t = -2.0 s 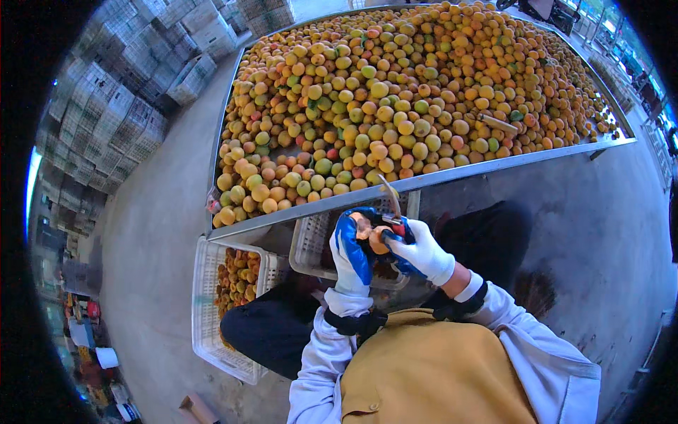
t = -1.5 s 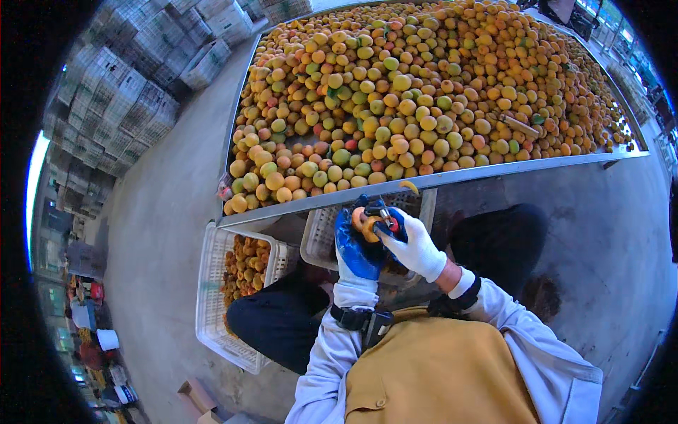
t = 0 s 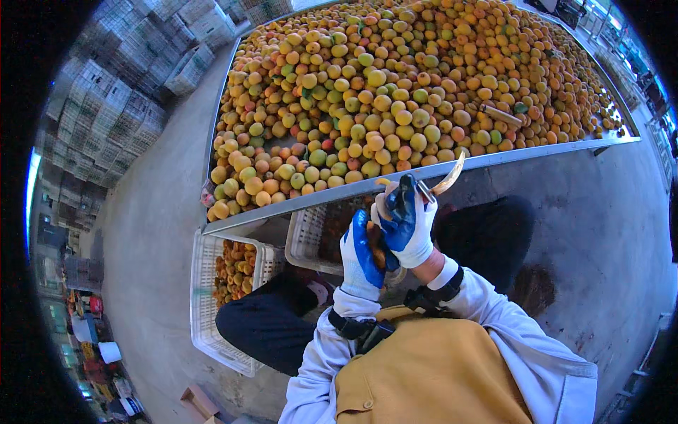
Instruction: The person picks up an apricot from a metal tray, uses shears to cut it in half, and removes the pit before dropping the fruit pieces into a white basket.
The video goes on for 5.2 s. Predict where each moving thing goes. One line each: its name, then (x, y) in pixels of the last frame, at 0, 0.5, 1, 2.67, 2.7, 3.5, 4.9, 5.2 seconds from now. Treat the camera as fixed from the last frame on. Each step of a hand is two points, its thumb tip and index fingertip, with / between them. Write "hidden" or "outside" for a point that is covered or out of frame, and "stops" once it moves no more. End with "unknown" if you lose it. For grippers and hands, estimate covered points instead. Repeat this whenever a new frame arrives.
red-handled curved-blade shears: (432, 191) (430, 174) (365, 213) (376, 226) (377, 225) (372, 207) (366, 212) (367, 219)
blushed orange apricot: hidden hidden hidden (287, 129) (287, 129) (318, 167) (350, 186) (355, 187)
left hand: (356, 218)/(372, 210) (362, 214)/(376, 211) (341, 210)/(340, 198) (293, 147)/(293, 127) (293, 148)/(294, 128) (319, 180)/(313, 152) (345, 189)/(353, 184) (353, 190)/(355, 186)
right hand: (407, 190)/(390, 189) (415, 169)/(410, 195) (358, 231)/(358, 206) (378, 238)/(378, 222) (378, 238)/(379, 222) (371, 229)/(372, 214) (361, 230)/(356, 215) (361, 231)/(353, 235)

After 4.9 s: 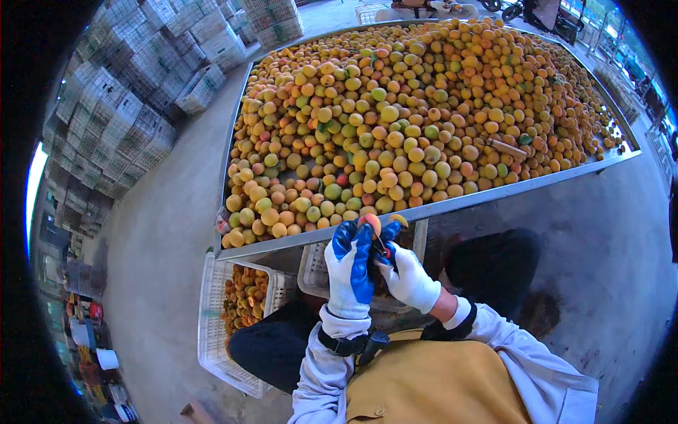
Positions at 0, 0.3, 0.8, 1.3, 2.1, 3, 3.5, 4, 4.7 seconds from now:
red-handled curved-blade shears: (382, 247) (383, 254) (397, 215) (388, 247) (354, 251) (440, 214) (451, 213) (433, 213) (426, 230)
blushed orange apricot: (370, 225) (374, 225) (379, 244) (368, 248) (364, 256) (382, 260) (396, 262) (368, 229) hidden
left hand: (365, 228)/(372, 222) (373, 228)/(374, 224) (395, 255)/(379, 233) (348, 236)/(361, 231) (349, 245)/(360, 235) (381, 252)/(386, 250) (386, 245)/(396, 237) (370, 236)/(363, 220) (274, 218)/(262, 199)
right hand: (377, 264)/(372, 249) (377, 265)/(369, 268) (392, 237)/(382, 225) (377, 262)/(376, 236) (368, 261)/(373, 244) (421, 212)/(409, 214) (434, 207)/(418, 212) (417, 212)/(413, 225) (409, 235)/(408, 242)

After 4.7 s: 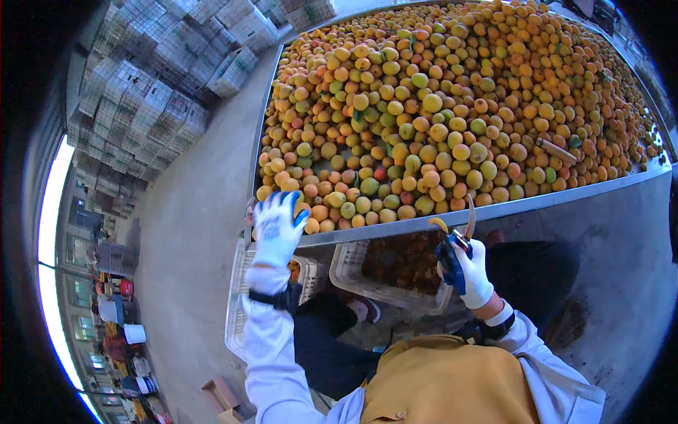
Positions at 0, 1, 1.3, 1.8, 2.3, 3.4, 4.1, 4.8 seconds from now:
red-handled curved-blade shears: (465, 237) (428, 252) (419, 271) (426, 280) (424, 275) (438, 266) (417, 271) (423, 265)
yellow-orange apricot: hidden (371, 206) (385, 239) (394, 257) (406, 263) (421, 261) (419, 265) (416, 259)
left hand: (305, 214)/(293, 194) (363, 215)/(363, 190) (378, 252)/(371, 216) (390, 269)/(369, 224) (403, 275)/(373, 227) (422, 276)/(420, 253) (421, 268)/(429, 256) (412, 272)/(420, 269)
right hand: (447, 243)/(445, 249) (425, 271)/(425, 266) (415, 290)/(418, 287) (421, 298)/(422, 299) (420, 294)/(418, 296) (432, 282)/(427, 290) (418, 288)/(403, 294) (421, 286)/(422, 260)

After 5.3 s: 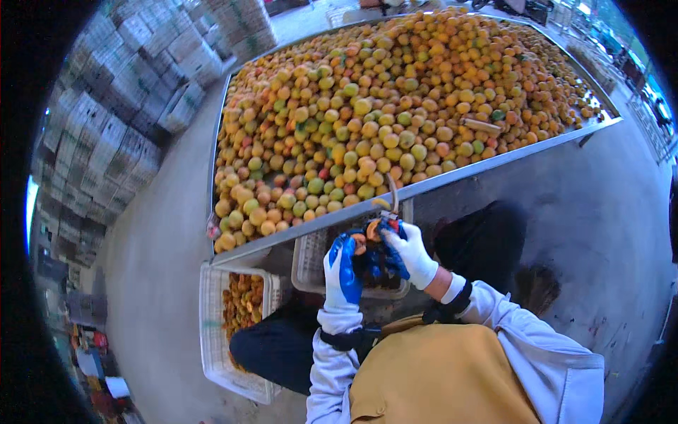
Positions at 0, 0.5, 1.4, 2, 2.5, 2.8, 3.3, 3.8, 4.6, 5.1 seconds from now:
red-handled curved-blade shears: (393, 215) (363, 246) (396, 212) (386, 213) (382, 230) (378, 233) (374, 237) (381, 231) (364, 249) (368, 247)
yellow-orange apricot: (366, 236) (346, 255) (338, 243) (332, 234) hidden hidden hidden hidden hidden hidden
red apricot: (323, 175) (323, 175) (323, 175) (323, 175) (323, 175) (323, 175) (323, 175) (322, 177) (329, 221) (347, 231)
left hand: (352, 242)/(362, 239) (334, 250)/(346, 241) (349, 250)/(358, 246) (343, 231)/(339, 224) (363, 239)/(357, 222) (324, 248)/(315, 232) (303, 207)/(292, 190) (322, 187)/(316, 172) (331, 230)/(326, 208) (350, 239)/(345, 221)
right hand: (380, 233)/(374, 229) (360, 258)/(360, 240) (367, 220)/(363, 218) (372, 222)/(369, 225) (369, 242)/(370, 237) (370, 245)/(377, 243) (370, 248)/(379, 242) (379, 243)/(384, 234) (363, 266)/(369, 260) (365, 266)/(369, 263)

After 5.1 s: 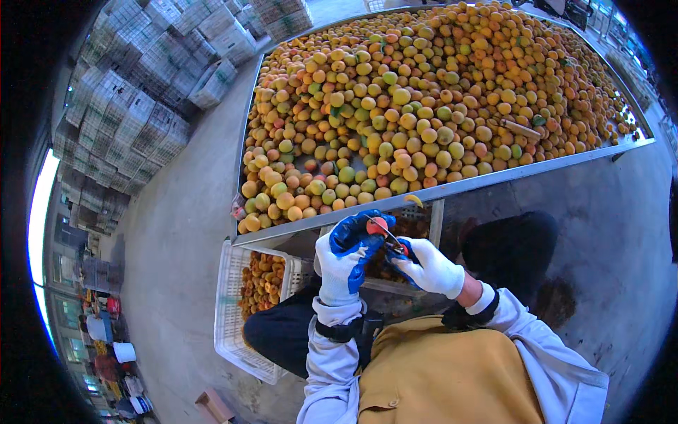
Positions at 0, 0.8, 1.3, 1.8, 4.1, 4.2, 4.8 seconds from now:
red-handled curved-blade shears: (395, 244) (401, 247) (415, 205) (420, 214) (420, 194) (405, 201) (402, 228)
red apricot: (376, 226) (391, 219) (394, 233) (393, 237) (372, 216) (376, 215) (313, 223)
left hand: (378, 235)/(374, 215) (386, 221)/(392, 217) (398, 238)/(396, 226) (387, 233)/(394, 224) (370, 220)/(377, 214) (376, 223)/(376, 214) (313, 232)/(312, 231)
right hand: (391, 264)/(395, 260) (392, 258)/(389, 268) (404, 224)/(398, 227) (405, 238)/(399, 226) (403, 202)/(403, 201) (388, 218)/(392, 207) (394, 245)/(400, 236)

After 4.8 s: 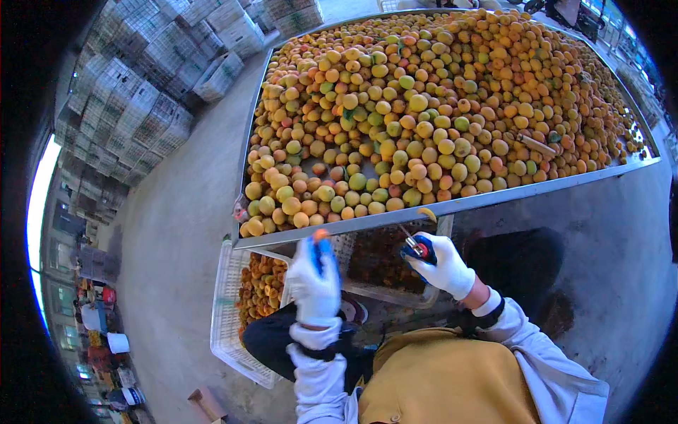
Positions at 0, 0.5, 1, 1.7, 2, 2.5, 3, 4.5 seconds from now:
red-handled curved-blade shears: (413, 244) (401, 249) (412, 245) (396, 265) (398, 268) (397, 259) (392, 265) (428, 231)
golden apricot: hidden hidden (315, 162) (367, 243) (373, 250) (377, 249) (375, 248) (381, 245)
left hand: (320, 245)/(318, 243) (298, 197)/(283, 183) (322, 171)/(317, 157) (361, 252)/(356, 220) (367, 258)/(368, 229) (377, 256)/(361, 226) (378, 253)/(376, 239) (385, 251)/(382, 236)
right hand: (404, 261)/(410, 252) (405, 265)/(412, 249) (416, 261)/(420, 245) (396, 285)/(402, 274) (394, 288)/(397, 276) (395, 278)/(402, 276) (387, 278)/(391, 275) (422, 246)/(418, 262)

